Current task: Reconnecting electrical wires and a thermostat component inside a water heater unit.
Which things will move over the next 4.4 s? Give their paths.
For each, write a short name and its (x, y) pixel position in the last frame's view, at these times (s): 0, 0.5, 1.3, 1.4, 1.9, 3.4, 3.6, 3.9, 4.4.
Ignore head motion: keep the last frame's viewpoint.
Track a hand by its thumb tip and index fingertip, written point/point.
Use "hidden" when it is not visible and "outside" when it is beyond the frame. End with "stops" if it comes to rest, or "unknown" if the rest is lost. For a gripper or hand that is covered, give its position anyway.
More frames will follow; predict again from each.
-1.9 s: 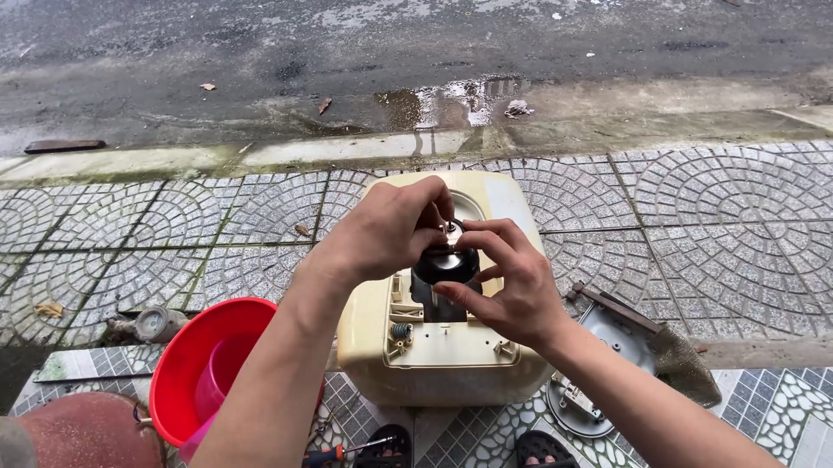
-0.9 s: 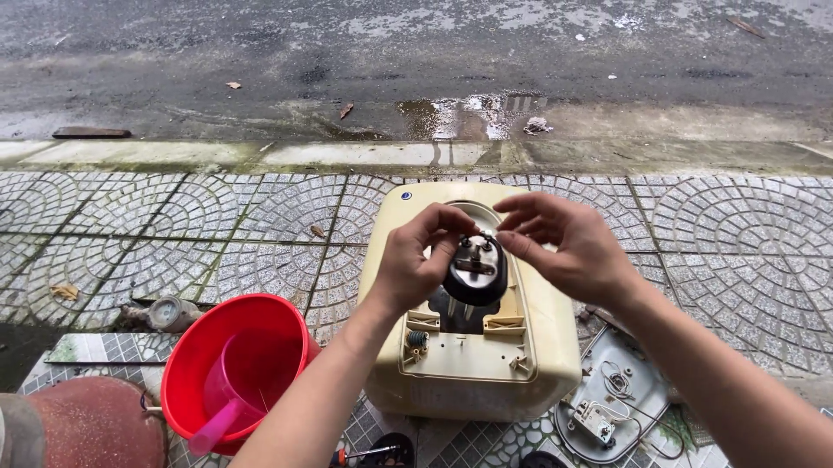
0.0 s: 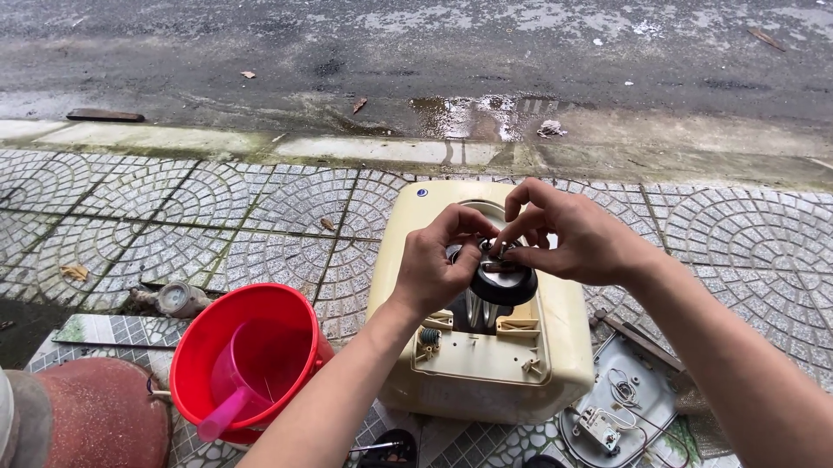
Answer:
heating element with black oval flange: (501, 274) (500, 270) (485, 265) stops
left hand: (472, 239)/(490, 228) (469, 226)/(484, 215) (431, 212)/(438, 216) (420, 201)/(419, 244) (491, 235)/(492, 238) (478, 297)/(476, 249) (483, 294)/(475, 246) (491, 261)/(483, 236) (494, 255)/(483, 249)
right hand: (511, 258)/(509, 223) (502, 262)/(509, 210) (487, 295)/(507, 229) (485, 295)/(505, 230) (491, 295)/(515, 239) (504, 283)/(503, 261) (499, 285)/(500, 258) (498, 289)/(500, 253) (491, 289)/(493, 255)

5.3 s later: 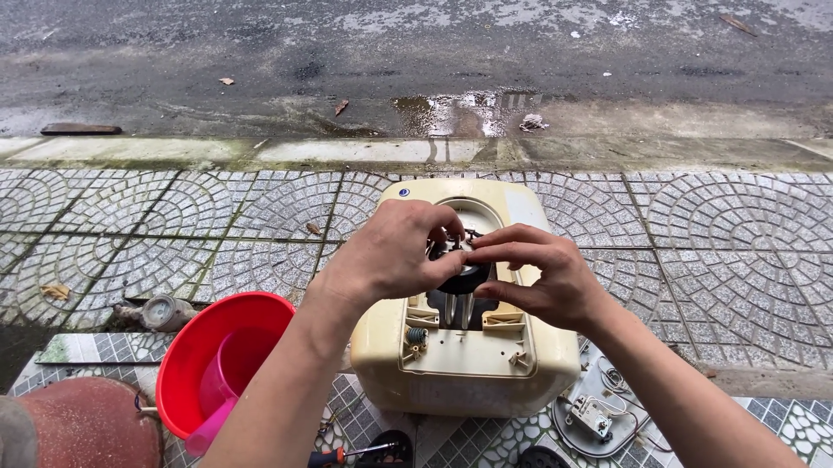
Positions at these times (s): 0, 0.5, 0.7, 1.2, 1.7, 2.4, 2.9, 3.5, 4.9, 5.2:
heating element with black oval flange: (462, 266) (477, 267) (485, 267) (486, 271) (480, 266) (473, 265) (471, 270) (475, 261) (465, 262) (463, 275)
left hand: (467, 253)/(456, 245) (500, 317)/(491, 214) (510, 307)/(508, 219) (503, 303)/(507, 231) (500, 300)/(499, 232) (476, 290)/(465, 263) (459, 265)/(456, 272) (460, 256)/(465, 260) (454, 236)/(445, 219) (448, 255)/(436, 223)
right hand: (476, 288)/(468, 255) (500, 292)/(492, 252) (510, 291)/(500, 249) (514, 308)/(503, 260) (503, 282)/(492, 264) (483, 263)/(480, 262) (478, 260)/(478, 265) (487, 262)/(483, 255) (471, 260)/(476, 209) (477, 275)/(482, 233)

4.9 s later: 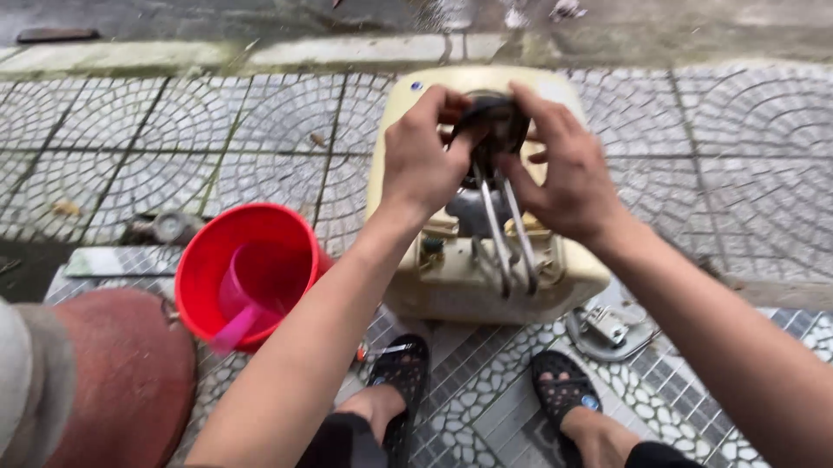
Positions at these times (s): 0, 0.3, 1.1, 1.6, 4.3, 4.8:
heating element with black oval flange: (495, 153) (488, 173) (489, 194) stops
left hand: (482, 123)/(471, 102) (471, 150)/(458, 113) unknown
right hand: (501, 152)/(512, 85) (506, 172)/(512, 123) (547, 157)/(546, 133) (665, 424)/(678, 433) (633, 249)/(633, 240) outside

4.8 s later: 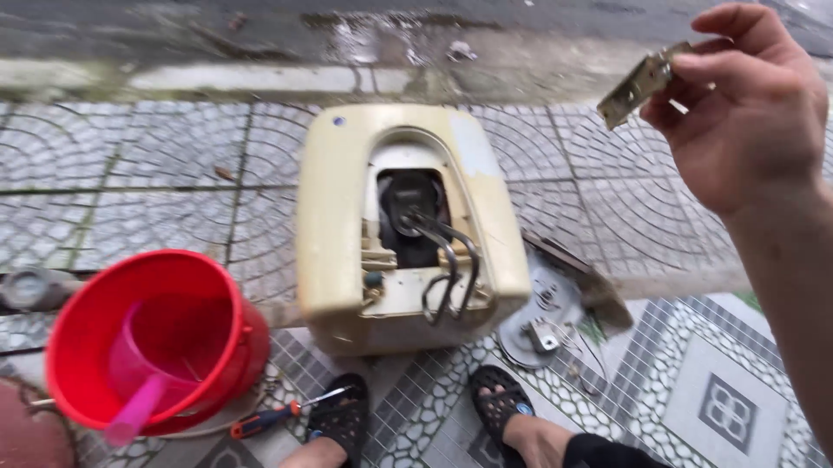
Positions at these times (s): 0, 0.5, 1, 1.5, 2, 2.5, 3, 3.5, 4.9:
heating element with black oval flange: (424, 231) (424, 231) (430, 223) (577, 15) (429, 137) (409, 177) (399, 200) (447, 204) (436, 194)
small metal mounting bracket: (640, 86) (523, 108) (543, 200) (567, 213) hidden hidden hidden hidden (498, 223)
cream water heater unit: (411, 231) (411, 231) (411, 231) (411, 231) (411, 231) (420, 233) (425, 244) (432, 246) (432, 246)
right hand: (681, 64)/(699, 31) (541, 54)/(540, 60) (530, 116)/(521, 124) (570, 65)/(506, 97) (463, 180)/(469, 140) (457, 231)/(509, 180) (469, 234)/(500, 178) (497, 208)/(511, 200) (450, 189)/(452, 184)

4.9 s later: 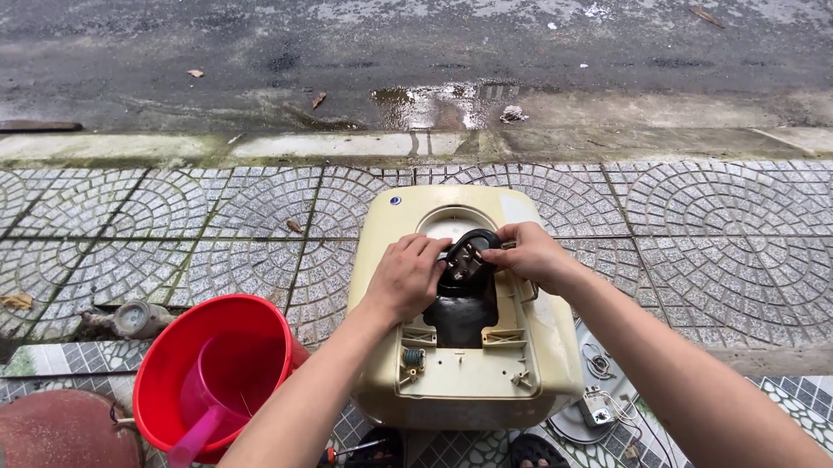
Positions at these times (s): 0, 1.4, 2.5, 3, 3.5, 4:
left hand: (444, 263)/(449, 242) (450, 266)/(441, 265) (450, 280)/(449, 259) (448, 261)/(439, 258) (456, 273)/(443, 275) (446, 264)/(440, 271)
right hand: (482, 255)/(486, 249) (467, 244)/(463, 234) (469, 278)/(473, 251) (466, 271)/(478, 251) (466, 270)/(472, 258) (461, 268)/(470, 261)

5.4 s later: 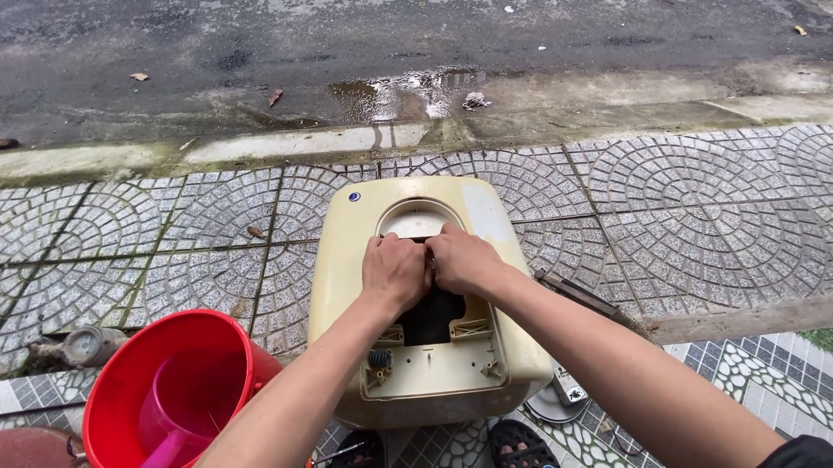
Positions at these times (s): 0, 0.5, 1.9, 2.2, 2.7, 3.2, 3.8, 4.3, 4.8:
heating element with black oval flange: (429, 264) (430, 260) (408, 256) (414, 270) (423, 272) (421, 269) (423, 269) (423, 268) (430, 270)
left hand: (435, 246)/(415, 272) (427, 270)/(416, 270) (434, 284)/(423, 289) (395, 244)/(389, 253) (407, 254)/(402, 253) (407, 251)/(408, 258) (408, 252)/(404, 253) (409, 256)/(405, 254) (413, 259)/(401, 258)
right hand: (440, 269)/(430, 268) (437, 265)/(428, 263) (432, 266)/(424, 263) (425, 267)/(421, 267) (431, 262)/(420, 259) (445, 251)/(429, 264) (447, 262)/(440, 270) (450, 264)/(423, 268) (485, 242)/(475, 213)

